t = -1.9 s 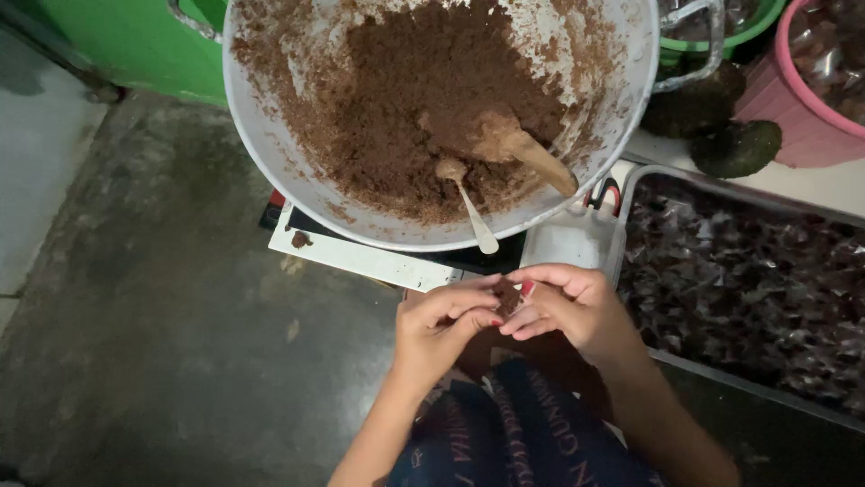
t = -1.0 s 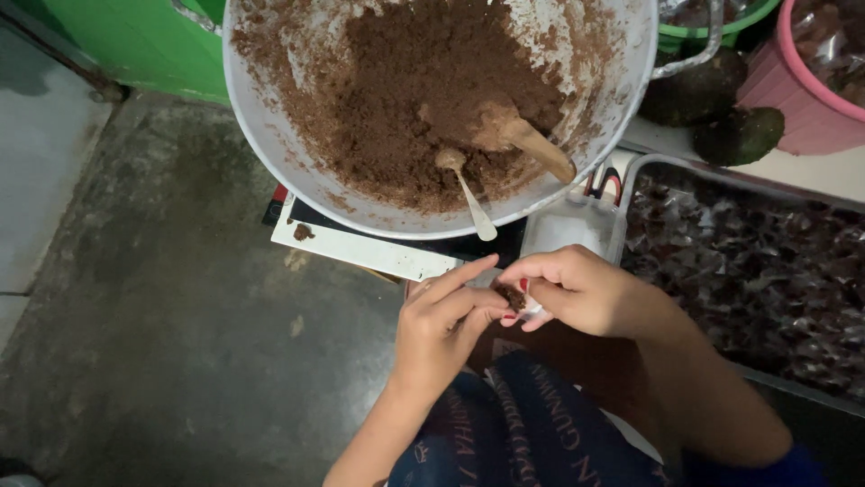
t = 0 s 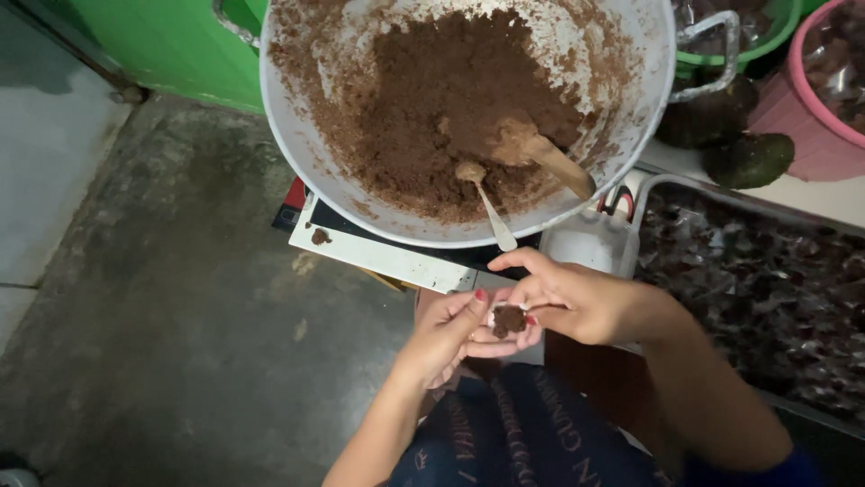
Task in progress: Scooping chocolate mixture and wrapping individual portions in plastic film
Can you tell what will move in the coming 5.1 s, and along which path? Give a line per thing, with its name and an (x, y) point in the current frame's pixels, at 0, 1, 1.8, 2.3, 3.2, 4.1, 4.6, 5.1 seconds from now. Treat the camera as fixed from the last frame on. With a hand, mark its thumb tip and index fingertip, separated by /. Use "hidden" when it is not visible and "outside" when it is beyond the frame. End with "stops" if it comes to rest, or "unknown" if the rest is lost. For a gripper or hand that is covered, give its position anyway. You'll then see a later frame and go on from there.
chocolate portion with clear plastic film: (508, 321) (400, 214) (410, 196) (419, 197) (456, 259) (500, 293) (505, 298) (503, 310)
small metal spoon: (487, 206) (489, 177) (533, 206) (505, 215) (500, 216) (506, 218) stops
left hand: (487, 291)/(515, 298) (368, 217)/(395, 182) (371, 207)/(391, 172) (378, 209)/(404, 178) (446, 282)/(448, 223) (500, 303)/(497, 262) (501, 314)/(497, 276) (493, 304)/(502, 287)
right hand: (535, 314)/(491, 270) (503, 165)/(484, 181) (543, 203)/(532, 210) (516, 214)/(506, 221) (528, 260)/(499, 232) (516, 302)/(524, 313) (521, 307)/(522, 313) (522, 316)/(518, 314)

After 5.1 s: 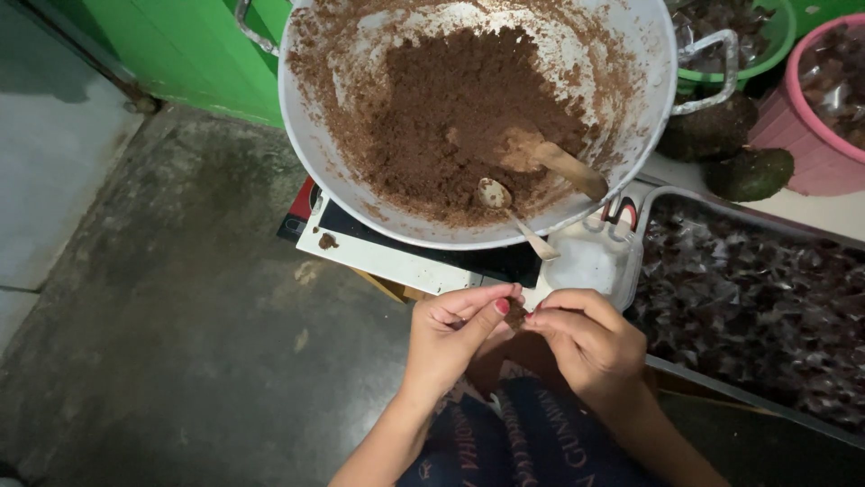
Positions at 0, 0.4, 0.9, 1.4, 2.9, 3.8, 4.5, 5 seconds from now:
chocolate portion with clear plastic film: (515, 311) (518, 312) (520, 315) (521, 320) (530, 320) stops
left hand: (505, 305)/(514, 289) (508, 309)/(507, 276) (532, 348)/(514, 275) (530, 338)/(519, 277) (533, 352)/(503, 247) (526, 332)/(507, 254) (540, 348)/(506, 248) (538, 337)/(484, 234)
right hand: (535, 317)/(531, 315) (530, 324)/(545, 309) (535, 315)/(562, 303) (535, 309)/(559, 303) (545, 309)/(539, 308) (539, 313)/(540, 312) (538, 312)/(536, 310) (534, 317)/(529, 305)

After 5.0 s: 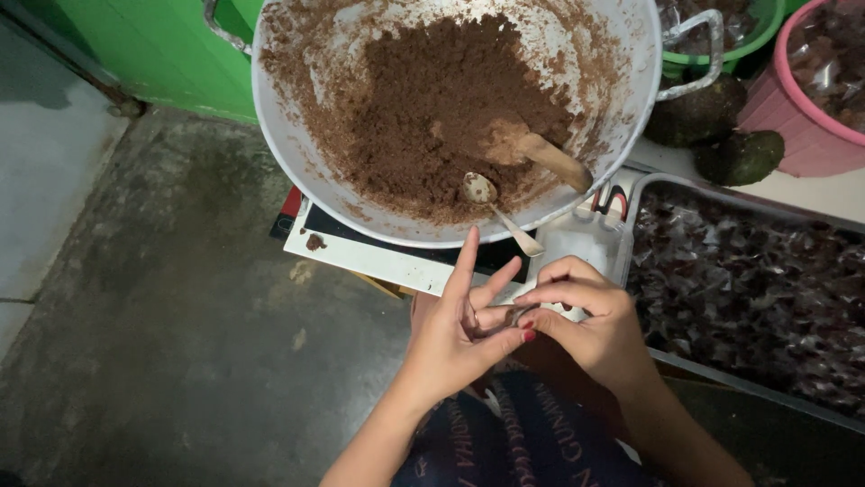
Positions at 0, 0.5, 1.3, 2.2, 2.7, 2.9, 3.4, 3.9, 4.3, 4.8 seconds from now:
chocolate portion with clear plastic film: (520, 317) (521, 313) (520, 317) (526, 326) (521, 334) (521, 328) (526, 323) stops
left hand: (525, 335)/(467, 232) (509, 347)/(491, 251) (517, 319)/(510, 316) (528, 332)/(510, 266) (528, 335)/(520, 263) (524, 332)/(518, 266) (528, 326)/(528, 306) (527, 323)/(527, 303) (512, 313)/(517, 299) (517, 314)/(520, 308)
right hand: (521, 314)/(517, 302) (534, 307)/(529, 304) (527, 309)/(532, 305) (526, 320)/(533, 323) (520, 325)/(522, 330) (524, 317)/(533, 321) (530, 312)/(537, 320) (533, 310)/(535, 317) (529, 326)/(531, 285) (526, 319)/(530, 303)

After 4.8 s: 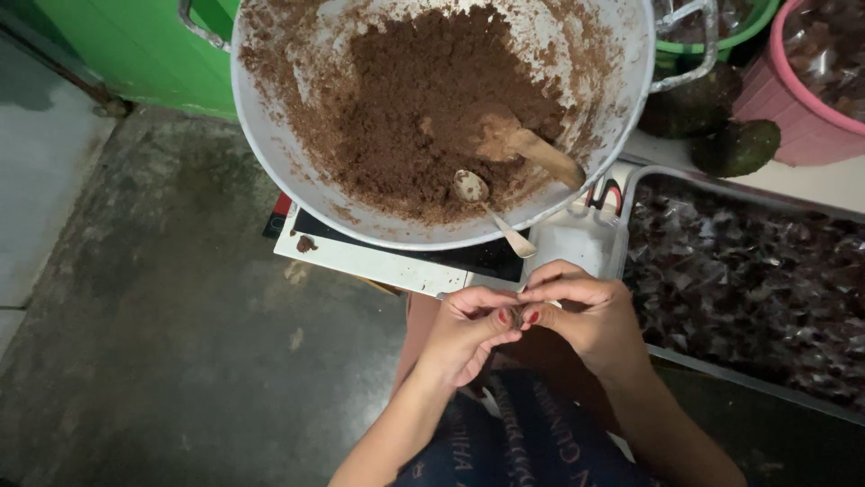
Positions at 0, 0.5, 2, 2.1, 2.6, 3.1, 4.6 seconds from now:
left hand: (510, 311)/(514, 304) (527, 315)/(510, 313) (533, 320)/(514, 313) (527, 319)/(508, 314) (533, 324)/(508, 318) (535, 319)/(521, 306) (527, 315)/(499, 305)
right hand: (519, 316)/(523, 300) (522, 322)/(526, 310) (534, 296)/(524, 312) (538, 304)/(525, 311) (527, 333)/(522, 315) (532, 321)/(524, 311) (531, 310)/(524, 303)

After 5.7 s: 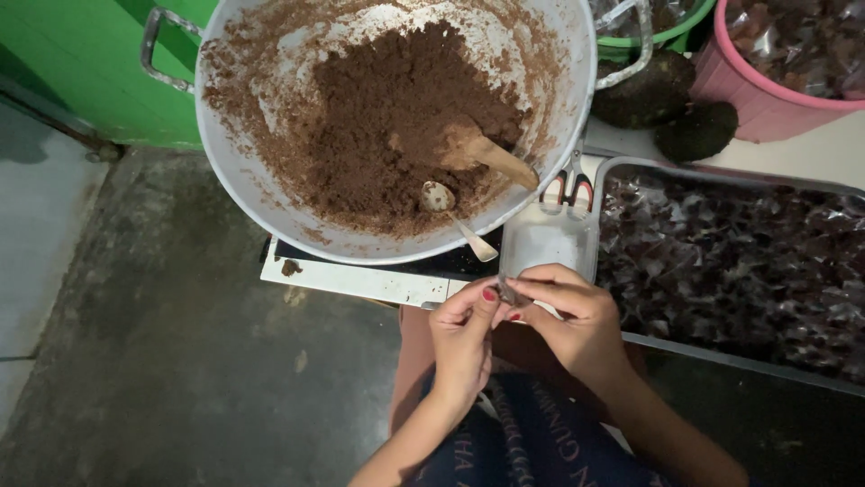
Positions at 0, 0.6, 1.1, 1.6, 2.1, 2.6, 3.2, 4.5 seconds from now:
chocolate portion with clear plastic film: (510, 292) (519, 302) (518, 298) (522, 305) (528, 304) (521, 295) (530, 300) (530, 299)
left hand: (489, 288)/(496, 280) (505, 298)/(509, 293) (505, 300)/(509, 290) (514, 306)/(515, 296) (524, 307)/(522, 299) (510, 300)/(510, 292) (526, 304)/(526, 292) (531, 301)/(529, 299)
right hand: (506, 310)/(509, 286) (519, 314)/(522, 294) (513, 307)/(517, 288) (530, 309)/(524, 291) (539, 304)/(534, 296) (525, 308)/(516, 285) (537, 305)/(536, 292) (538, 307)/(536, 300)

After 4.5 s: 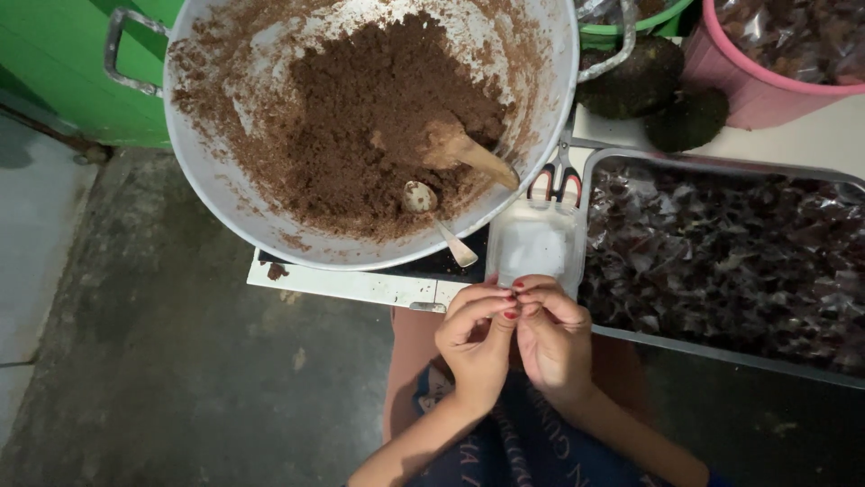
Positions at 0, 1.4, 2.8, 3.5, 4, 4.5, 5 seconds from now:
chocolate portion with clear plastic film: (516, 302) (525, 308) (544, 299) (591, 303) (657, 276) (667, 279) hidden
left hand: (516, 305)/(513, 303) (524, 309)/(525, 313) (556, 313)/(542, 288) (597, 302)/(588, 300) (588, 286)/(587, 259) (547, 279)/(556, 286) (536, 299)/(542, 297)
right hand: (525, 309)/(523, 302) (534, 316)/(529, 310) (558, 294)/(553, 285) (590, 307)/(593, 303) (668, 277)/(672, 273) (673, 280)/(681, 279) (695, 285)/(704, 277)

